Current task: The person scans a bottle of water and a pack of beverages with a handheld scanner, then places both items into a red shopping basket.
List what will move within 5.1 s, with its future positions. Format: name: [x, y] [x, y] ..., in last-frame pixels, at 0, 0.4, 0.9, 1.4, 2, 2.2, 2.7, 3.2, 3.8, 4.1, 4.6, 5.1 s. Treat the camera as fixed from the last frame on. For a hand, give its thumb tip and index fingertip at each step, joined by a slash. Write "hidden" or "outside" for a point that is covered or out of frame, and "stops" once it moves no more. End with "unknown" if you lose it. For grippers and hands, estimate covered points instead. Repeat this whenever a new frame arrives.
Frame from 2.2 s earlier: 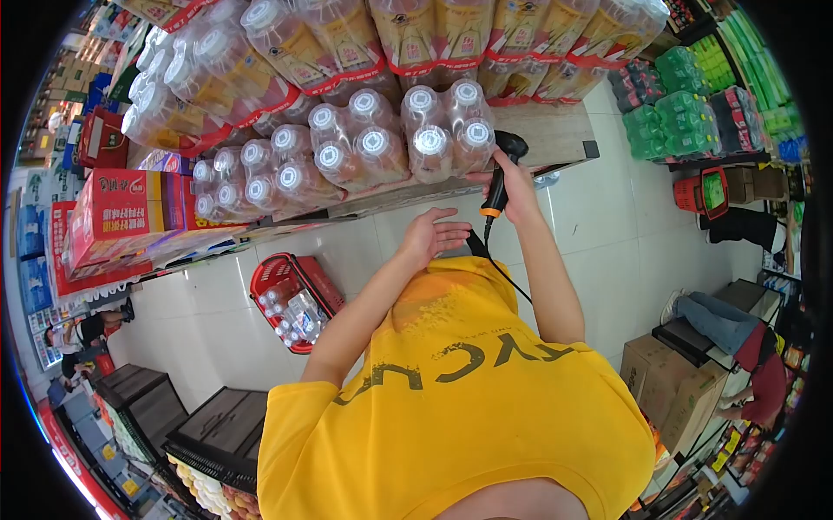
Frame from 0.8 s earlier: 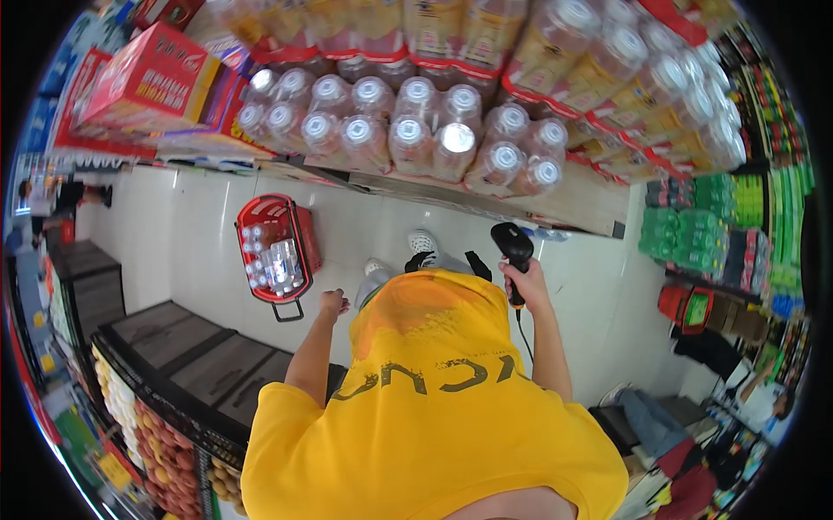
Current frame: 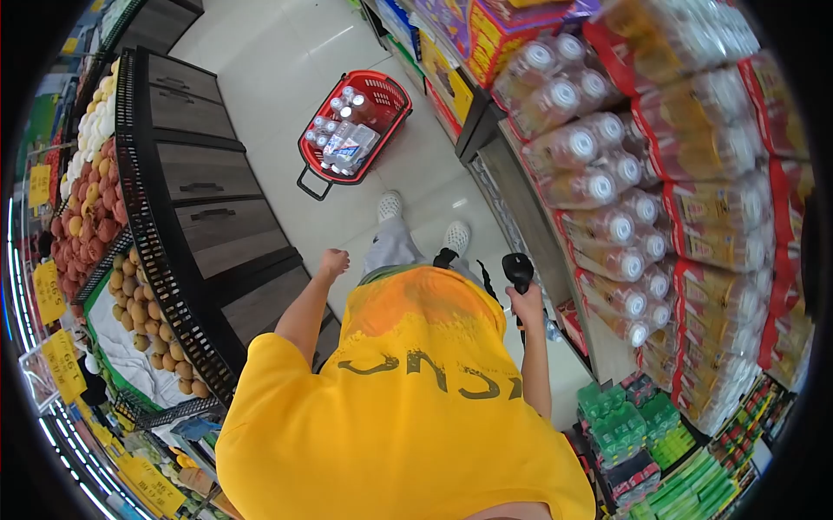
black handheld barcode scanner: [518, 277] [492, 274] [453, 269] [442, 206] [556, 161] [596, 200] [625, 215] [616, 200] [612, 205] [610, 215] [621, 239] [601, 233]
clear water bottle with blue and orange label: [357, 148] [357, 148] [357, 148] [330, 118] [464, 170] [500, 208] [535, 258] [518, 195] [507, 209] [505, 218] [501, 238] [499, 211]
left hand: [346, 252]/[348, 256] [340, 187]/[336, 189] [345, 168]/[342, 163] [319, 148]/[320, 154] [398, 209]/[399, 182] [439, 242]/[447, 202] [484, 301]/[521, 284] [482, 240]/[482, 172] [480, 268]/[497, 206] [478, 275]/[493, 215] [442, 225]/[494, 268] [471, 252]/[492, 202]
right hand: [509, 290]/[514, 290] [475, 284]/[482, 286] [439, 278]/[446, 280] [427, 216]/[437, 218] [500, 179]/[522, 150] [550, 233]/[561, 182] [604, 272]/[586, 188] [557, 201]/[589, 175] [558, 201]/[587, 183] [561, 214]/[584, 195] [576, 260]/[592, 218] [573, 229]/[579, 208]

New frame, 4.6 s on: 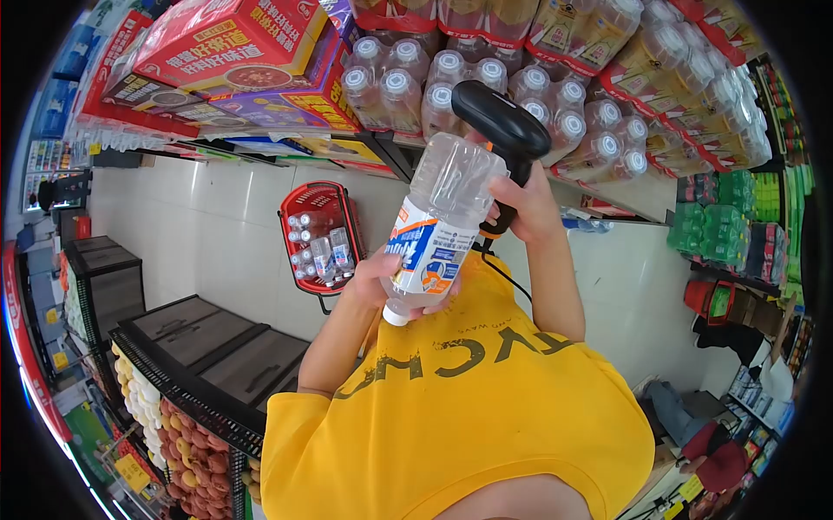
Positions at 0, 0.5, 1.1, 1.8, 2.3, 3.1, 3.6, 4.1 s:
black handheld barcode scanner: [504, 133] [504, 140] [486, 142] [482, 166] [450, 220] [472, 206] [511, 220] [550, 227]
clear water bottle with blue and orange label: [439, 224] [431, 205] [419, 191] [399, 213] [403, 198] [413, 217] [437, 182] hidden
left hand: [387, 259]/[458, 244] [433, 251]/[422, 204] [422, 238]/[380, 183] [412, 236]/[413, 210] [424, 218]/[403, 190] [406, 203]/[429, 206] [416, 180]/[432, 167] [399, 149]/[418, 138]
right hand: [486, 184]/[476, 143] [479, 162]/[476, 142] [433, 176]/[457, 147] [450, 206]/[455, 196] [442, 260]/[445, 250] [460, 238]/[463, 231] [500, 242]/[504, 240] [539, 240]/[543, 242]

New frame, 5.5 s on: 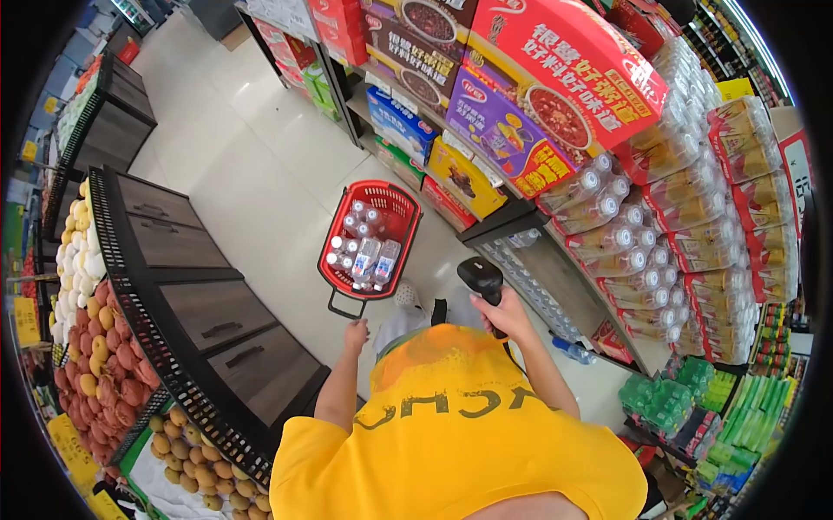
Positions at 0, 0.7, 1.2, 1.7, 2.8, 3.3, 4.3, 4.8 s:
black handheld barcode scanner: [482, 282] [486, 270] [517, 265] [526, 261] [531, 311] [514, 333] [465, 183] [455, 180]
clear water bottle with blue and orange label: [366, 261] [366, 261] [366, 261] [366, 261] [366, 261] [367, 260] [416, 223] [425, 253]
left hand: [365, 319]/[366, 322] [371, 331]/[372, 334] [406, 323]/[405, 326] [408, 330]/[407, 333] [368, 289]/[361, 290] [369, 282]/[352, 270] [380, 281]/[366, 235] [384, 310]/[415, 266]
right hand: [473, 299]/[481, 302] [484, 289]/[486, 285] [521, 282]/[521, 277] [533, 280]/[532, 271] [528, 331]/[533, 326] [509, 353]/[515, 347] [467, 199]/[452, 200] [464, 231]/[438, 210]

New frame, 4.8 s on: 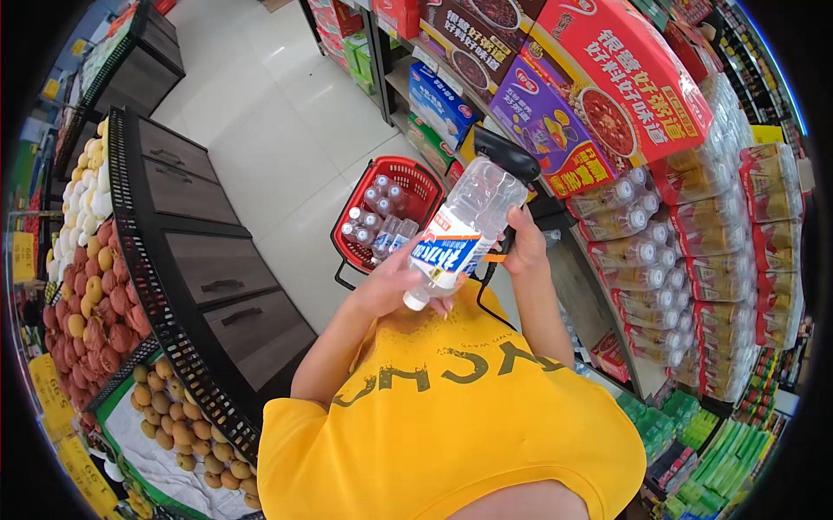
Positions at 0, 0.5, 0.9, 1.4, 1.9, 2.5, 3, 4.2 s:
black handheld barcode scanner: [509, 159] [493, 159] [499, 158] [471, 160] [447, 242] [446, 248] [445, 246] [516, 300]
clear water bottle with blue and orange label: [465, 229] [442, 215] [437, 215] [414, 239] [382, 210] [377, 213] [379, 212] [478, 249]
left hand: [418, 279]/[452, 240] [439, 272]/[411, 216] [430, 266]/[400, 204] [368, 228]/[428, 226] [340, 201]/[383, 183] [323, 204]/[378, 181] [328, 204]/[381, 183] [470, 217]/[496, 235]
right hand: [512, 211]/[485, 186] [478, 202]/[475, 188] [460, 194]/[476, 164] [445, 199]/[457, 173] [439, 289]/[435, 256] [437, 299]/[432, 261] [437, 300]/[433, 253] [501, 335]/[504, 319]

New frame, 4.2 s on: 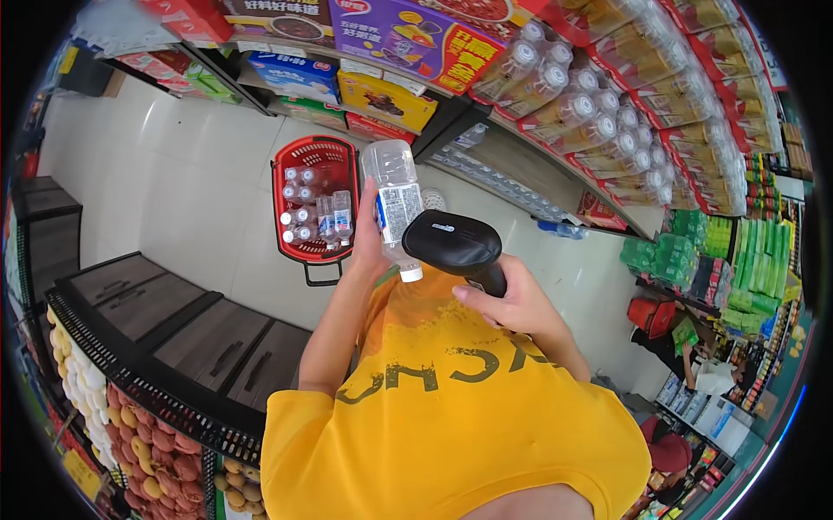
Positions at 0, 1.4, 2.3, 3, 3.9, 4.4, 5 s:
black handheld barcode scanner: [456, 247] [603, 227] [604, 230] [575, 208] [480, 208] [457, 229] [437, 204]
left hand: [365, 180]/[406, 179] [471, 140]/[485, 129] [468, 133]/[481, 126] [414, 303]/[414, 309] [350, 254]/[352, 259] [352, 235]/[331, 231] [338, 248]/[345, 254]
right hand: [458, 295]/[455, 271] [606, 244]/[602, 240] [605, 245]/[602, 242] [579, 227]/[576, 221] [481, 231]/[484, 224] [456, 245]/[461, 241] [437, 229]/[440, 220]

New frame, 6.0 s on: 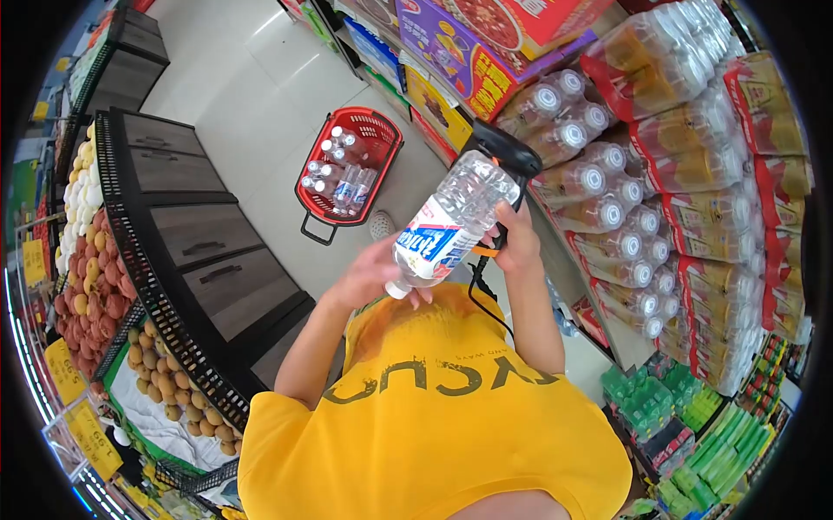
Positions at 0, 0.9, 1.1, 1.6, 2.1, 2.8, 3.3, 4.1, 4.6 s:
black handheld barcode scanner: [508, 156] [430, 150] [404, 138] [284, 158] [267, 248] [252, 243] [258, 251] [277, 258] [289, 262]
clear water bottle with blue and pink label: [450, 224] [364, 200] [348, 198] [292, 245] [266, 205] [255, 206] [257, 213] [260, 222] [274, 218]
left hand: [398, 268]/[429, 243] [354, 249]/[318, 196] [337, 247]/[292, 192] [246, 219]/[319, 207] [212, 197]/[254, 172] [204, 197]/[243, 170] [206, 202]/[243, 175] [206, 210]/[245, 183] [230, 193]/[270, 187]
right hand: [497, 204]/[484, 181] [388, 191]/[410, 154] [349, 182]/[385, 145] [263, 225]/[291, 169] [268, 300]/[272, 272] [255, 292]/[256, 269] [262, 301]/[263, 276] unknown

